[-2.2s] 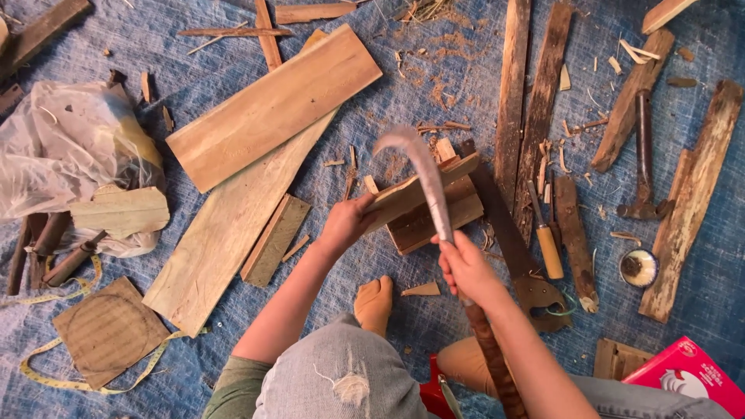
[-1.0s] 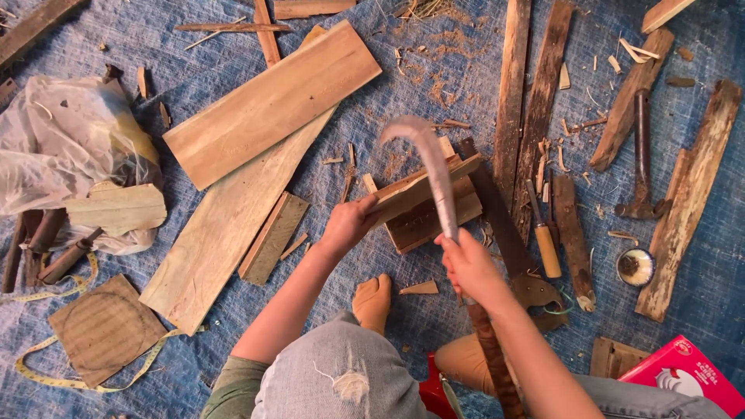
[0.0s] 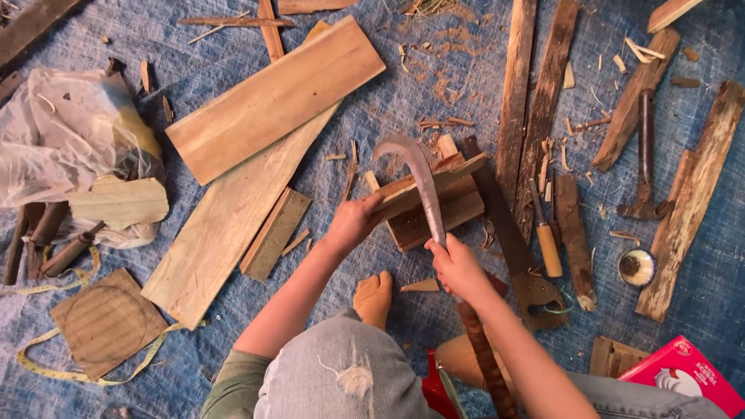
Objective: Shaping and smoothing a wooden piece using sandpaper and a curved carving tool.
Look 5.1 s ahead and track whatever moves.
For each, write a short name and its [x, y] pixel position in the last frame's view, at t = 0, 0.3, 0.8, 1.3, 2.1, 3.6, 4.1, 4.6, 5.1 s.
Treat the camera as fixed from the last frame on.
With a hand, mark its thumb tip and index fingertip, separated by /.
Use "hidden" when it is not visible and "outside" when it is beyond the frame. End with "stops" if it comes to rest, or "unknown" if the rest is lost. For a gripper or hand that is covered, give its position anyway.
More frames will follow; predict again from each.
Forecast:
curved billhook with wooden handle: [440, 240] [460, 230] [448, 234] [439, 239] [429, 235] [438, 236] [578, 229] [497, 265] [485, 217]
bottle-shaped wooden board: [424, 190] [424, 189] [425, 191] [426, 193] [430, 193] [420, 198] [431, 220] [420, 188] [431, 181]
left hand: [387, 214]/[383, 204] [386, 214]/[383, 205] [389, 217]/[382, 209] [389, 215]/[382, 209] [390, 214]/[382, 208] [381, 211]/[378, 200] [379, 231]/[386, 221] [386, 234]/[383, 216] [402, 237]/[398, 221]
right hand: [435, 246]/[429, 249] [453, 237]/[447, 240] [444, 242]/[437, 244] [433, 244]/[426, 246] [434, 258]/[435, 227] [437, 242]/[424, 247] [565, 232]/[561, 220] [490, 272]/[478, 269] [456, 237]/[466, 213]

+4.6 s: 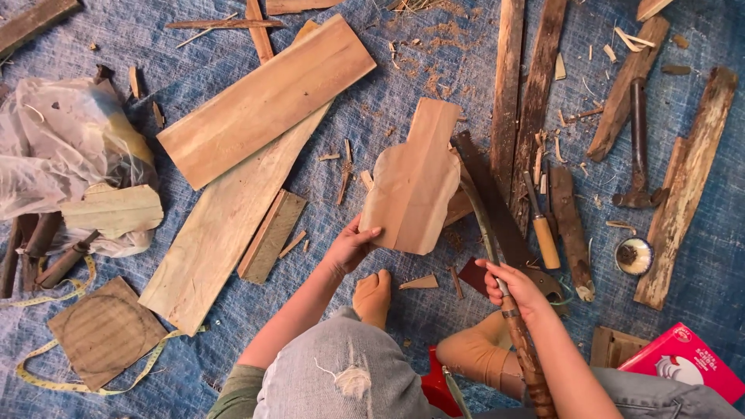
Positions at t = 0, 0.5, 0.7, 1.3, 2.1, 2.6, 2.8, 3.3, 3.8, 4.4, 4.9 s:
curved billhook with wooden handle: [494, 256] [480, 208] [480, 208] [480, 208] [480, 208] [497, 263] [495, 265] [463, 239] [449, 237] [458, 211] [452, 209]
bottle-shaped wooden board: [414, 183] [426, 175] [428, 180] [439, 189] [401, 228] [360, 191] [359, 193] [364, 167] [379, 172] [374, 165] [372, 170]
left hand: [383, 229]/[378, 211] [398, 232]/[394, 216] [400, 236]/[397, 219] [410, 245]/[407, 228] [356, 156]/[383, 138] [268, 160]/[303, 139] [270, 168]/[298, 153] [332, 139]/[295, 171] [334, 156]/[326, 150] [332, 155]/[327, 142] [337, 160]/[330, 145]
right hand: [487, 264]/[476, 262] [452, 230]/[461, 205] [451, 220]/[460, 195] [469, 212]/[463, 214] [431, 223]/[434, 215] [495, 258]/[491, 262] [490, 265]/[475, 257] [460, 258]/[451, 239] [450, 255]/[440, 239] [452, 217]/[444, 216] [446, 220]/[438, 216]

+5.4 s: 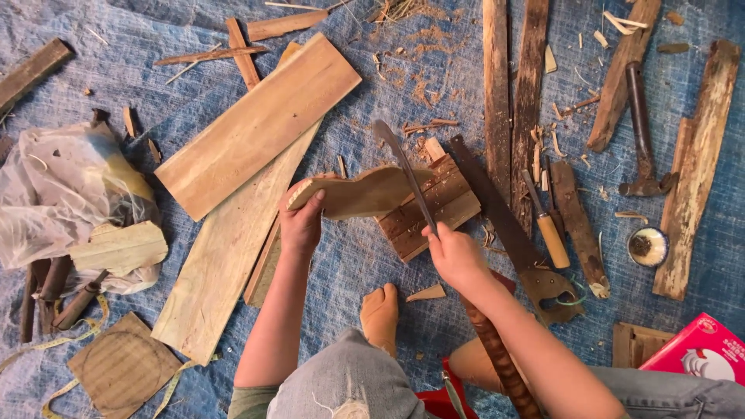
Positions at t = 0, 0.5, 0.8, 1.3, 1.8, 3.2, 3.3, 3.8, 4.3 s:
curved billhook with wooden handle: [434, 230] [440, 231] [437, 229] [442, 227] [440, 225] [447, 229] [437, 234] [443, 230] [459, 228]
bottle-shaped wooden board: [361, 193] [361, 197] [363, 199] [362, 200] [362, 201] [365, 203] [367, 204] [373, 210] [367, 201]
left hand: [328, 190]/[320, 174] [333, 196]/[327, 180] [335, 197]/[328, 180] [335, 202]/[328, 186] [334, 204]/[328, 189] [337, 209]/[334, 194] [341, 210]/[337, 196] [348, 216]/[346, 201] [326, 206]/[320, 196]
right hand: [431, 238]/[427, 238] [436, 241]/[430, 239] [436, 240]/[428, 238] [440, 237]/[431, 234] [438, 237]/[430, 236] [446, 239]/[435, 237] [438, 241]/[428, 241] [441, 244]/[434, 243] [456, 233]/[442, 236]

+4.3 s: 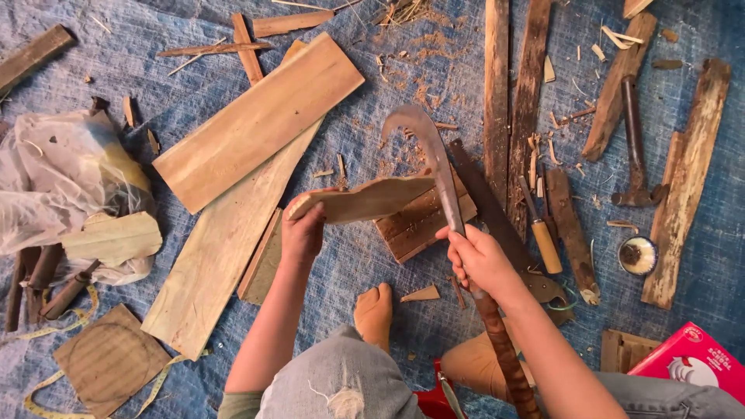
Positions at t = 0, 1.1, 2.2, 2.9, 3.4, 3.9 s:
curved billhook with wooden handle: [458, 229] [445, 245] [459, 236] [452, 240] [458, 236] [441, 245]
bottle-shaped wooden board: [367, 200] [403, 202] [407, 202] stops
left hand: [326, 204]/[321, 193] [356, 236]/[358, 221] [364, 235]/[364, 228] stops
right hand: [454, 235]/[440, 238] [442, 250]/[430, 256] [455, 243]/[443, 250] [448, 248]/[436, 254] [453, 243]/[441, 249] [433, 250]/[424, 259]

